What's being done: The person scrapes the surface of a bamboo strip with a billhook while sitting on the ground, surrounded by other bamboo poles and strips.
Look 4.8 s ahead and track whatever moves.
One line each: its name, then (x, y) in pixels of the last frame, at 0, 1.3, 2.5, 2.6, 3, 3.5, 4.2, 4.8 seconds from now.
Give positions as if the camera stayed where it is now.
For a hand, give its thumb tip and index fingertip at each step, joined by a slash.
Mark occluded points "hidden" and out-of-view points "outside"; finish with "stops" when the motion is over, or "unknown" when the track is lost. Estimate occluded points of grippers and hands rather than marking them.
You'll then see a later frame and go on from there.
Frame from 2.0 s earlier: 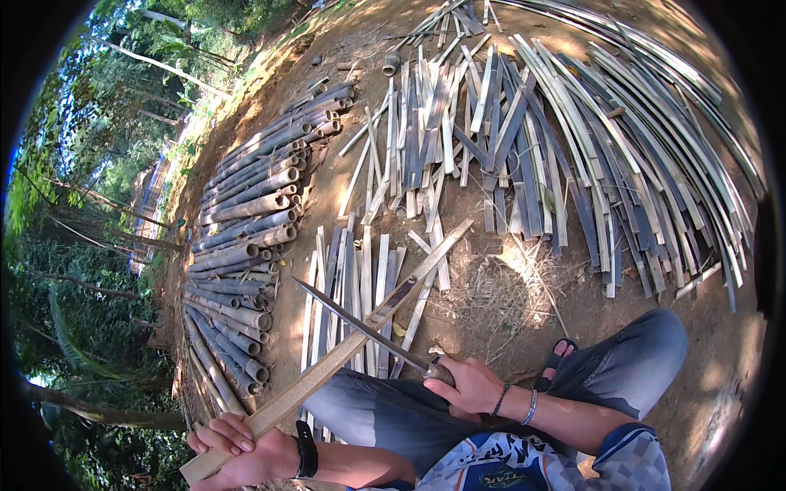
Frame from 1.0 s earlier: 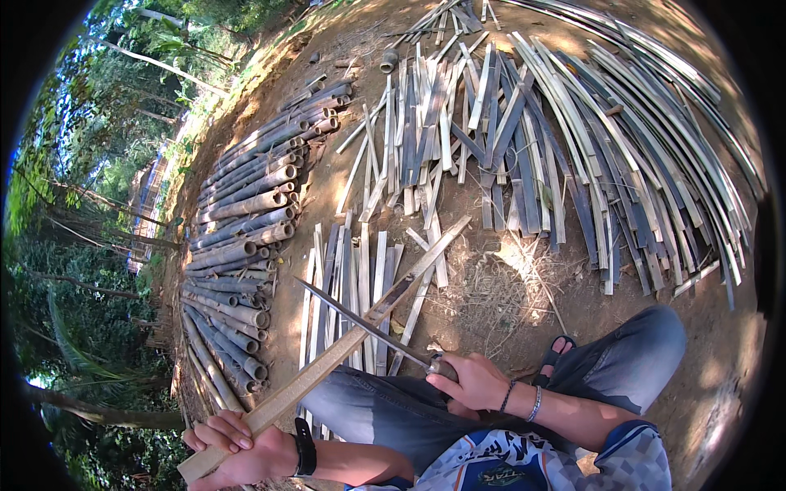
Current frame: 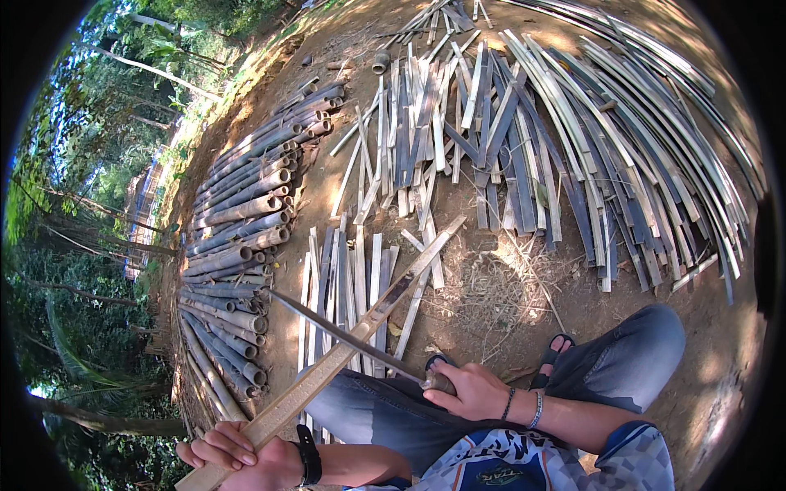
billhook: (366, 349) (365, 346) (409, 301) (405, 304) (374, 325) (393, 311) (389, 316) (382, 323)
left hand: outside/(202, 457) outside/(204, 454) outside/(204, 456) outside/(204, 456) outside/(201, 445) stops
right hand: (426, 394)/(440, 380) (424, 393)/(436, 375) (438, 355)/(448, 356) (437, 358)/(446, 358) (421, 379)/(433, 371) (429, 362)/(439, 358) (433, 354)/(444, 357) (425, 369)/(434, 365)

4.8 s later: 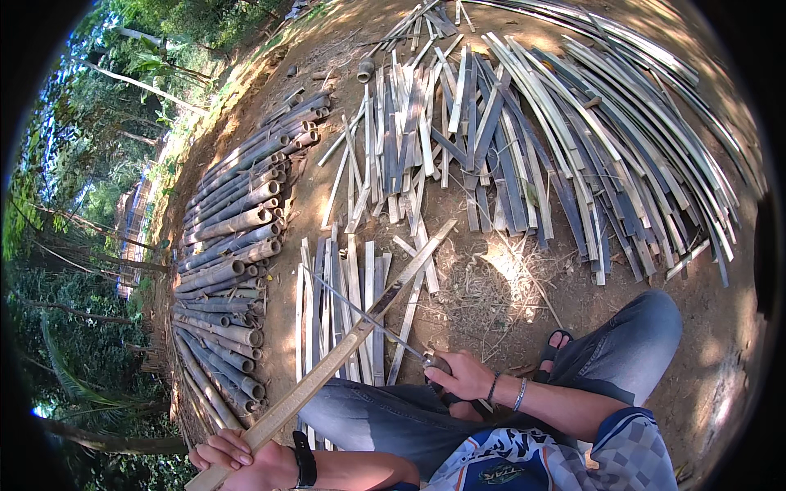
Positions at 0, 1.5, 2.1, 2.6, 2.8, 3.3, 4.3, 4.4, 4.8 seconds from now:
long bamboo strip with a dark patch: (339, 355) (341, 351) (345, 350) (322, 333) (303, 311) (279, 313) (249, 332) (245, 333) (243, 335)
billhook: (381, 328) (400, 318) (418, 296) (395, 299) (395, 280) (408, 266) (427, 255) stops
left hand: outside/(208, 461) outside/(211, 465) outside/(213, 464) (166, 466)/(184, 428) (136, 416)/(155, 380) (131, 407)/(157, 382) (137, 418)/(150, 385) stops
right hand: (427, 371)/(435, 367) (431, 358)/(444, 362) (444, 338)/(459, 346) (433, 337)/(448, 340) (421, 327)/(436, 330) (427, 315)/(439, 321) (448, 303)/(458, 313) stops

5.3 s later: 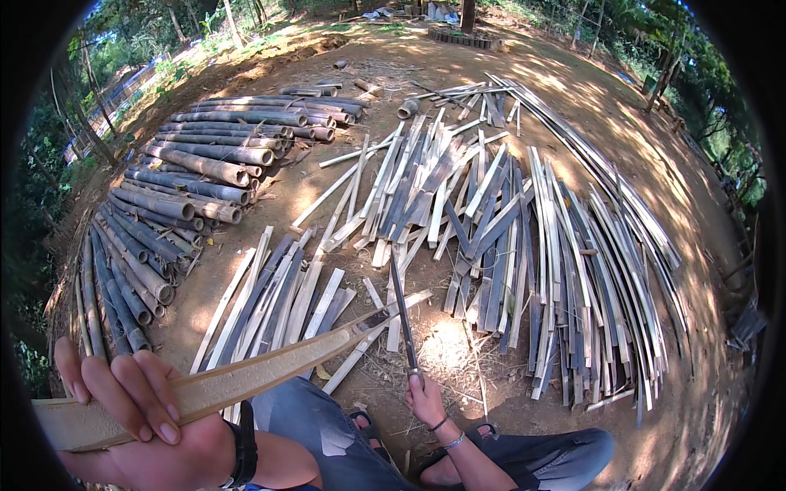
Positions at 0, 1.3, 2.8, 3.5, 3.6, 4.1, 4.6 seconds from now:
long bamboo strip with a dark patch: (292, 358) (316, 363) (318, 359) (323, 358) (320, 350) (316, 344) (313, 325)
billhook: (404, 322) (394, 322) (421, 308) (418, 307) (412, 311) stops
right hand: (413, 375)/(408, 391) (418, 372)/(419, 389) (424, 342)/(425, 363) (419, 346)/(415, 363) (416, 349)/(415, 362) (414, 352)/(414, 364) (415, 336)/(415, 346)

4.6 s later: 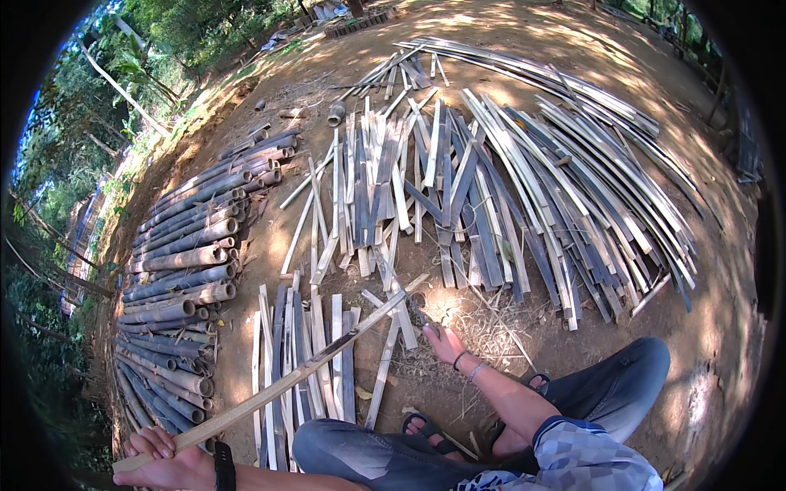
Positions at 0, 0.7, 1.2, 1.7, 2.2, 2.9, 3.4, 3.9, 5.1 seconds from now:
billhook: (415, 307) (411, 308) (421, 301) (407, 316) (423, 301) (428, 299) (429, 298) (420, 307) (416, 306)
right hand: (425, 327)/(432, 334) (424, 334)/(433, 341) (436, 332)/(443, 341) (428, 341)/(438, 348) (436, 332)/(444, 337) (441, 327)/(447, 338) (440, 328)/(451, 339) (435, 337)/(447, 346) (436, 332)/(448, 335)

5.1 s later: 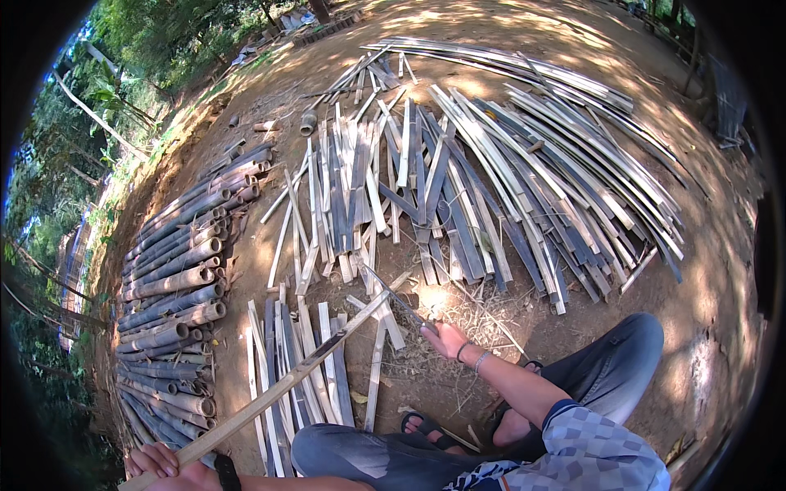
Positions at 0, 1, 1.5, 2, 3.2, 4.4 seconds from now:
long bamboo strip with a dark patch: (296, 374) (291, 376) (291, 376) (293, 372) (311, 364) (302, 369)
billhook: (402, 303) (418, 297) (402, 304) (390, 305) (406, 297) (402, 299)

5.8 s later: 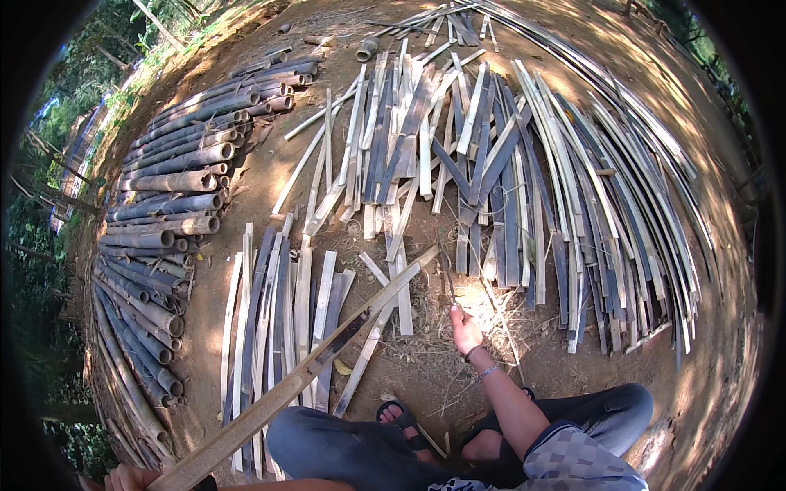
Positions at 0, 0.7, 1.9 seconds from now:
long bamboo strip with a dark patch: (312, 367) (211, 412) (293, 470)
billhook: (448, 282) (442, 311) (426, 461)
right hand: (451, 309)/(460, 322) (460, 314)/(469, 299) outside/(635, 459)

